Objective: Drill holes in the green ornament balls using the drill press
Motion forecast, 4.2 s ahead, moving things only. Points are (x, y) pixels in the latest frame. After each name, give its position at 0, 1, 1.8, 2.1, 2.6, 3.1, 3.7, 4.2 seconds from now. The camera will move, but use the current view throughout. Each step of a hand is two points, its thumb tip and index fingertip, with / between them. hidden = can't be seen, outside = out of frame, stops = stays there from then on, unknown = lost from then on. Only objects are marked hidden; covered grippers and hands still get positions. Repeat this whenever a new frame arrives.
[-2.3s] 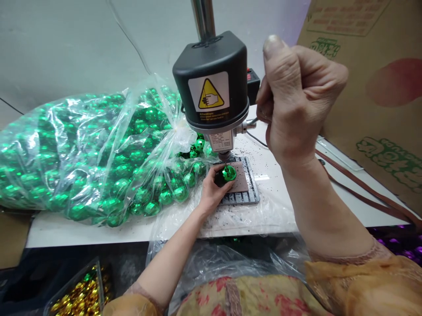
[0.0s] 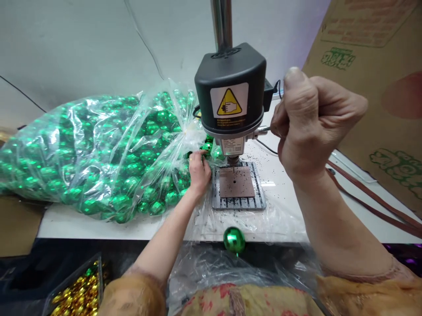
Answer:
shiny green ornament ball: (205, 150) (224, 171) (231, 173) (233, 174) (236, 178) (236, 178) (236, 178) (234, 181)
metal drill press feed lever: (266, 130) (269, 129) (273, 129) (274, 129) (271, 132) (268, 136) (268, 140) (270, 131)
left hand: (208, 159)/(210, 154) (219, 168)/(217, 163) (232, 177)/(225, 163) (235, 179)/(228, 165) (240, 184)/(233, 170) (240, 185)/(233, 170) (240, 185)/(233, 170) (241, 189)/(230, 176)
right hand: (284, 70)/(278, 126) (292, 69)/(278, 125) (300, 73)/(279, 126) (307, 73)/(279, 121) (291, 88)/(281, 140) (287, 135)/(281, 167) (273, 151)/(280, 176) (286, 90)/(279, 142)

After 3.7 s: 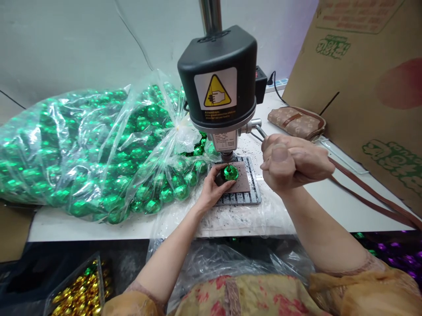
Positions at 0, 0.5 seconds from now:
metal drill press feed lever: (262, 133) (262, 124)
right hand: (267, 146)/(274, 171) (279, 76)/(272, 135)

